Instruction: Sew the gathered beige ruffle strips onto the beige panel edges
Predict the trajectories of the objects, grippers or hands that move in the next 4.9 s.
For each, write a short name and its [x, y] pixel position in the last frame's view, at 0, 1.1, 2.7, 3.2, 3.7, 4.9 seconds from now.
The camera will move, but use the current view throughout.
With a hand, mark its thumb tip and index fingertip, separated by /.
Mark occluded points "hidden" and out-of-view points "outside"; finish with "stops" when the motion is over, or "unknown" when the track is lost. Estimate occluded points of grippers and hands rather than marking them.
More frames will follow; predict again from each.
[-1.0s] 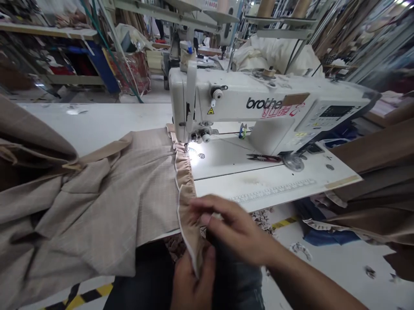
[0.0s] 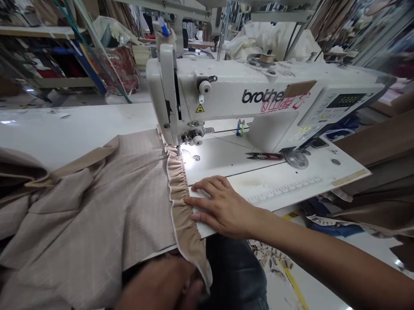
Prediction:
gathered beige ruffle strip: [182, 211] [183, 197] [178, 189] [179, 203] [179, 194] [184, 189]
beige fabric panel: [103, 211] [113, 170] [94, 193] [94, 193] [94, 193] [114, 165]
left hand: [204, 273]/[205, 273] [181, 174]/[178, 159] unknown
right hand: [192, 215]/[184, 200] [187, 188]/[182, 177] [191, 244]/[177, 220] [200, 188]/[184, 176] [191, 193]/[183, 187] [186, 172]/[180, 168]

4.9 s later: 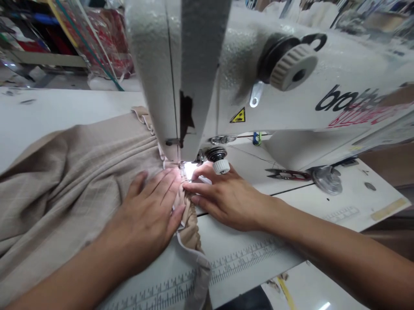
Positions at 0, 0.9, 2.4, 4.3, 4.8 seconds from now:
gathered beige ruffle strip: [188, 226] [188, 221] [188, 254] hidden hidden
beige fabric panel: [78, 189] [77, 176] [7, 241] stops
left hand: [182, 205]/[182, 180] [180, 194]/[181, 173] unknown
right hand: [191, 199]/[183, 188] [191, 193]/[183, 178] [209, 236]/[193, 211] unknown

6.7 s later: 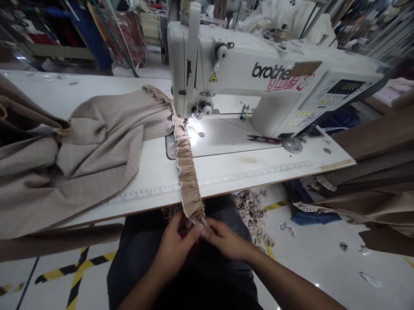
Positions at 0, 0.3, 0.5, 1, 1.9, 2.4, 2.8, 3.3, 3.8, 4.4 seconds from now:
beige fabric panel: hidden hidden hidden outside outside outside outside outside [54, 273] outside
left hand: [201, 222]/[196, 210] [196, 209]/[196, 209] [190, 209]/[193, 213] [133, 245]/[130, 240] outside unknown
right hand: [200, 224]/[194, 231] [200, 239]/[197, 240] [199, 251]/[201, 254] [203, 246]/[201, 246] outside/[48, 266] outside outside unknown

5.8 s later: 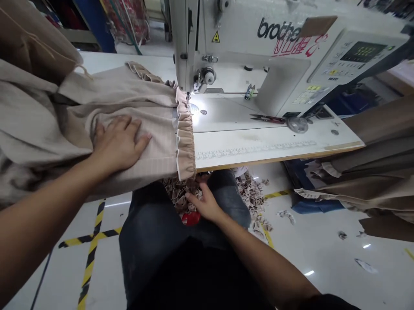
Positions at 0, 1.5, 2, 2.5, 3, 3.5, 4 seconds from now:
gathered beige ruffle strip: [185, 142] [185, 142] [188, 152] [189, 155] [184, 151] [195, 132] [188, 125]
beige fabric panel: [120, 151] [125, 159] [125, 156] [126, 151] [119, 157] [128, 144] [138, 112]
left hand: [150, 133]/[142, 122] [167, 121]/[169, 115] [170, 124]/[170, 115] [171, 124]/[170, 114] [168, 124]/[169, 119] [173, 127]/[169, 114] [178, 108]/[186, 110]
right hand: [188, 194]/[187, 185] [177, 208]/[180, 212] [191, 198]/[184, 199] [190, 214]/[188, 212] [196, 202]/[196, 201] [190, 97]/[191, 109] [197, 116]/[189, 118]

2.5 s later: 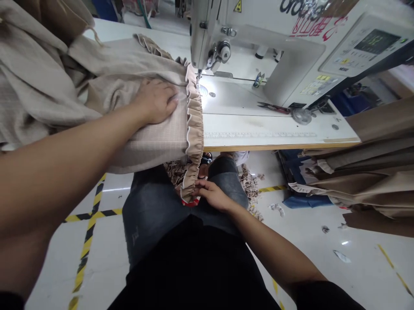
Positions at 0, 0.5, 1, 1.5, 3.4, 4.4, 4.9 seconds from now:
gathered beige ruffle strip: [195, 133] [193, 126] [203, 113] [195, 108] [192, 116] [193, 126] [195, 127]
beige fabric panel: [133, 125] [125, 128] [138, 112] [150, 80] [146, 89] [150, 96] [148, 105]
left hand: [178, 102]/[177, 92] [176, 101]/[176, 97] [181, 104]/[177, 91] [188, 85]/[195, 88] [183, 96]/[194, 96] [184, 92]/[191, 86] [186, 94]/[192, 91]
right hand: [191, 191]/[188, 190] [200, 176]/[199, 177] [202, 72]/[202, 86] [205, 96]/[197, 97] unknown

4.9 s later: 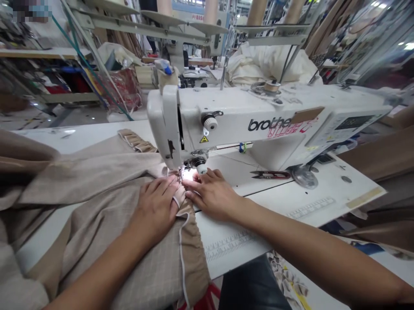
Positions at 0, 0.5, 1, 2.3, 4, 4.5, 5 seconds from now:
gathered beige ruffle strip: [190, 232] [189, 232] [194, 282] [187, 306] [183, 262] [178, 239] [181, 212]
beige fabric panel: [120, 245] [115, 247] [88, 302] outside hidden [106, 269] [106, 269]
left hand: [173, 196]/[180, 184] [168, 192]/[172, 178] outside unknown
right hand: [185, 192]/[182, 183] outside/[207, 306] outside outside [187, 281]/[175, 232] [200, 247]/[183, 225] [189, 253]/[181, 229]

